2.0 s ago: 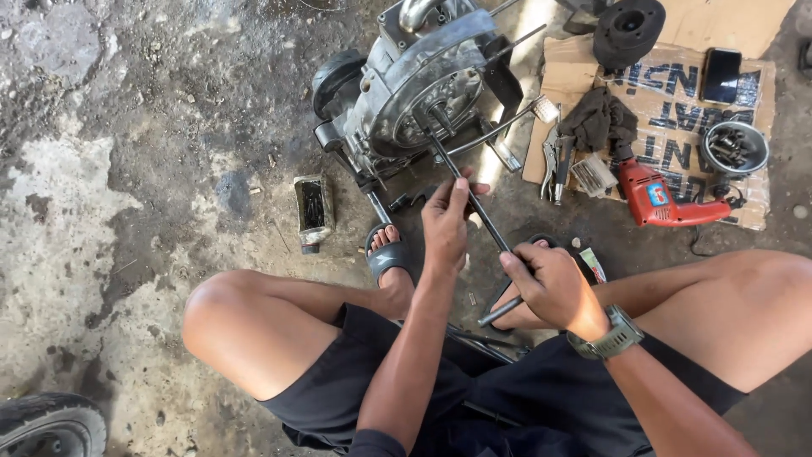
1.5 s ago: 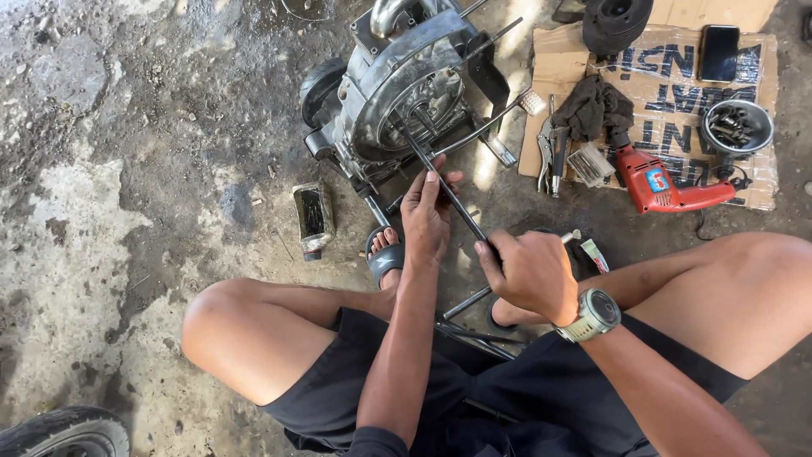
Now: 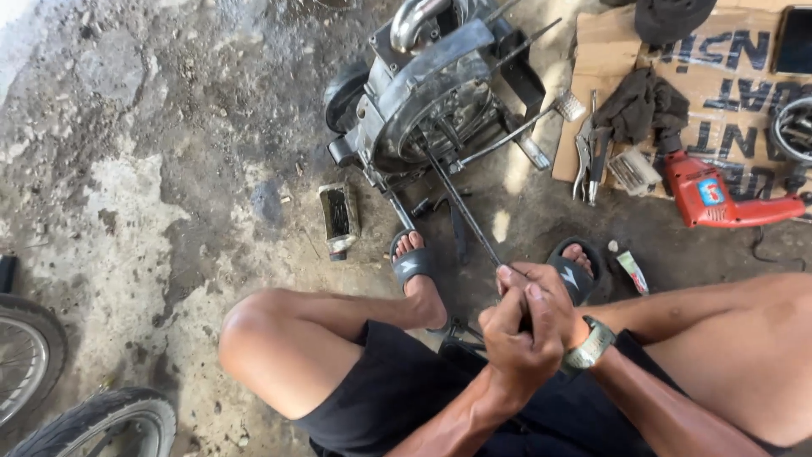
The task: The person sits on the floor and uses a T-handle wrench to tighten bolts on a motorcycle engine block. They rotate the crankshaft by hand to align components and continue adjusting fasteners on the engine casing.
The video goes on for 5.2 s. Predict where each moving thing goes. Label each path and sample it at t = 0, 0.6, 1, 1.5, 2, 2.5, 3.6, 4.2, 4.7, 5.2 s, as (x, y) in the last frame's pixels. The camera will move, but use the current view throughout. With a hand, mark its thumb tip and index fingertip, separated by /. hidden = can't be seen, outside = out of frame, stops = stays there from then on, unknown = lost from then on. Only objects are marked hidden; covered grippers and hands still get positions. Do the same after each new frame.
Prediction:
metal T-handle socket wrench: (480, 234) (479, 232) (470, 232) (472, 245) (519, 228) (525, 218) (503, 201) (502, 201) (506, 190) (509, 186)
left hand: (536, 291)/(539, 320) (583, 280)/(576, 291) (581, 264)/(555, 278) (527, 288)/(519, 259) (500, 193)/(503, 185) (498, 177)/(501, 169) (538, 224)/(572, 204) (524, 232)/(604, 239) (539, 225)/(594, 234) (561, 215)/(599, 225)
right hand: (505, 274)/(506, 289) (486, 259)/(483, 249) (499, 263)/(494, 261) (496, 275)/(487, 284) (539, 254)/(522, 268) (551, 243)/(524, 255) (529, 244)/(529, 223) (534, 232)/(534, 224) (538, 231)/(536, 232) (550, 235)/(544, 243)

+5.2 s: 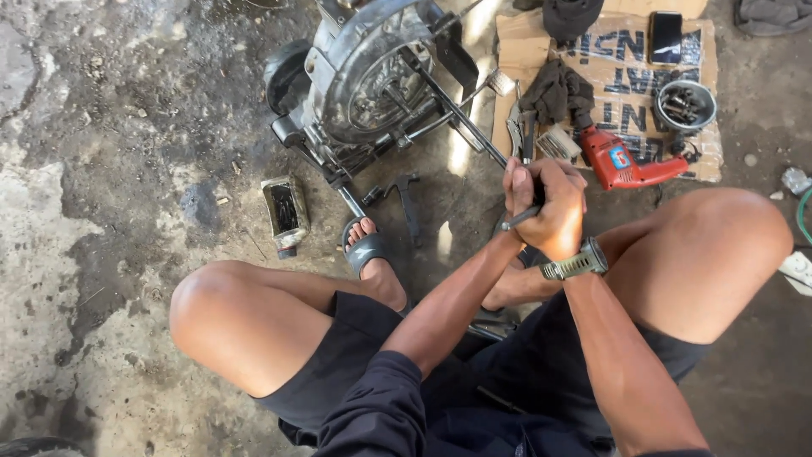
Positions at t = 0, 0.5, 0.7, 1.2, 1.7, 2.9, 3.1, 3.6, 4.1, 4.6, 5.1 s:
metal T-handle socket wrench: (481, 138) (486, 142) (480, 146) (491, 153) (492, 207) (438, 220) (440, 220) (448, 213) stops
left hand: (529, 169)/(565, 173) (520, 173)/(530, 169) (525, 183)/(521, 154) (544, 189)/(528, 162) (450, 166)/(465, 179) (408, 191)/(424, 190) (409, 190)/(424, 189) (414, 188)/(429, 188) (414, 189)/(430, 191) (416, 191)/(433, 193) (422, 190)/(439, 192)
right hand: (528, 170)/(521, 182) (540, 167)/(528, 186) (541, 168)/(531, 189) (548, 179)/(534, 194) (535, 228)/(520, 220) (432, 230)/(439, 208) (434, 226)/(440, 210) (454, 222)/(458, 203) (451, 221)/(454, 210) (447, 231)/(453, 215) (446, 218)/(457, 208)

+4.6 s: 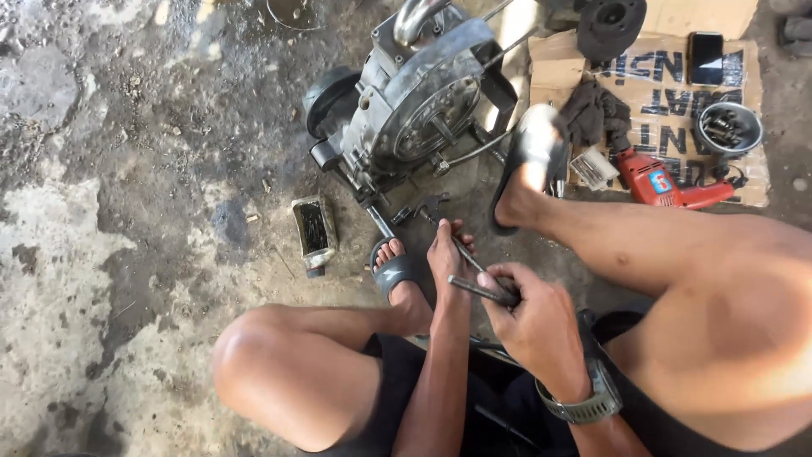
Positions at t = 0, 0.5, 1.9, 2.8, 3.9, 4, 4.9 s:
metal T-handle socket wrench: (475, 263) (480, 263) (481, 266) (492, 220) (517, 221) stops
left hand: (440, 226)/(458, 227) (446, 224)/(464, 226) (450, 224)/(472, 228) (444, 223)/(456, 232) (413, 183)/(403, 189) (413, 181)/(404, 189) (404, 184)/(409, 194)
right hand: (485, 299)/(491, 280) (483, 282)/(493, 269) (490, 296)/(497, 275) (508, 193)/(494, 208) (542, 207)/(524, 218) stops

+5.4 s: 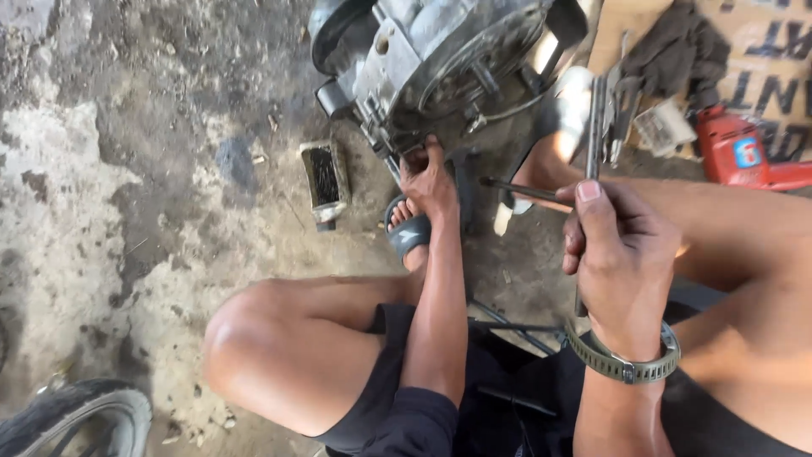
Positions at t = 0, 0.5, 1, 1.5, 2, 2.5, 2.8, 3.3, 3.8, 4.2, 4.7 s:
metal T-handle socket wrench: (551, 196) (565, 208) (570, 216) (558, 206) (578, 230) (605, 234) (596, 215) (598, 227) (589, 232) (599, 248) (592, 233)
left hand: (430, 136)/(435, 147) (430, 137)/(434, 152) (425, 140)/(425, 145) (430, 145)/(431, 150) (433, 143)/(433, 152) (431, 144)/(428, 149) (435, 147)/(431, 151) (428, 146)/(426, 152) (431, 154)/(431, 152) stops
right hand: (596, 184)/(569, 195) (610, 210)/(583, 216) (621, 212)/(591, 216) (610, 204)/(581, 209) (637, 228)/(602, 232) (671, 229)/(635, 232) (658, 221)/(627, 223) (654, 229)/(620, 232) (655, 229)/(619, 232) (666, 253)/(629, 251) (650, 231)/(615, 234)

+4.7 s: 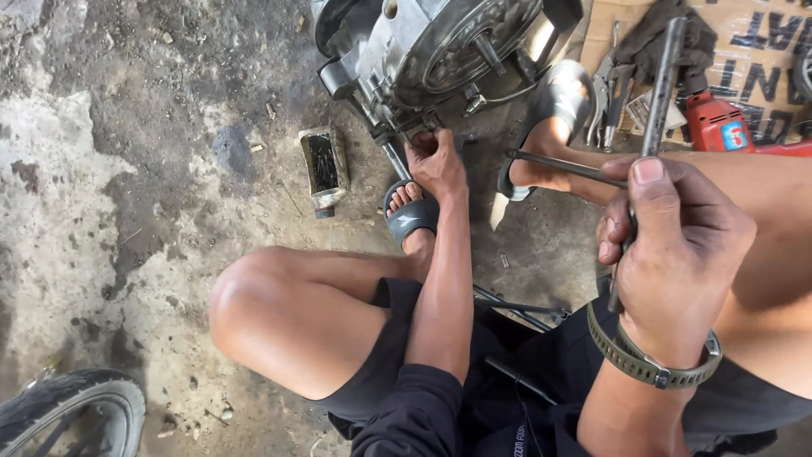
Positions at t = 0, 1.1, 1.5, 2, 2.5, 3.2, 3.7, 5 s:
metal T-handle socket wrench: (593, 174) (590, 187) (572, 171) (568, 188) (603, 185) (594, 191) (583, 187) (587, 195)
left hand: (436, 131)/(432, 135) (431, 138)/(410, 134) (429, 139)/(428, 140) (431, 136)/(430, 140) (434, 133)/(433, 137) stops
right hand: (647, 165)/(614, 174) (647, 188)/(616, 192) (623, 165)/(596, 173) (627, 182)/(597, 188) (661, 177)/(626, 185) (649, 181)/(616, 190) (644, 181)/(612, 189) (647, 195)/(613, 198)

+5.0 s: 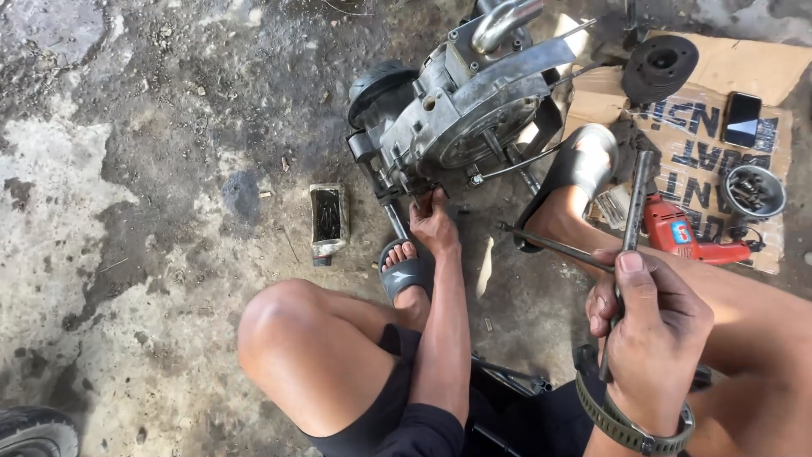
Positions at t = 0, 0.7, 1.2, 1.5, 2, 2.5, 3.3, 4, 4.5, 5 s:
metal T-handle socket wrench: (582, 255) (583, 267) (560, 262) (584, 277) (565, 248) (565, 261) (529, 258) (528, 289) (525, 311) (525, 311)
left hand: (437, 193)/(433, 193) (432, 193)/(428, 193) (434, 194)/(429, 194) (427, 192)/(431, 199) (432, 188)/(436, 194) (430, 186)/(436, 195) (429, 187)/(431, 195) (431, 200)/(422, 198) (442, 43)/(457, 33) (463, 56)/(470, 49)
right hand: (630, 258)/(603, 260) (634, 267)/(606, 268) (613, 264)/(587, 265) (635, 273)/(606, 275) (617, 250)/(589, 254) (618, 264)/(591, 265) (555, 251)/(539, 255) (484, 255)/(486, 265) (451, 209)/(440, 219) (451, 210)/(443, 213)

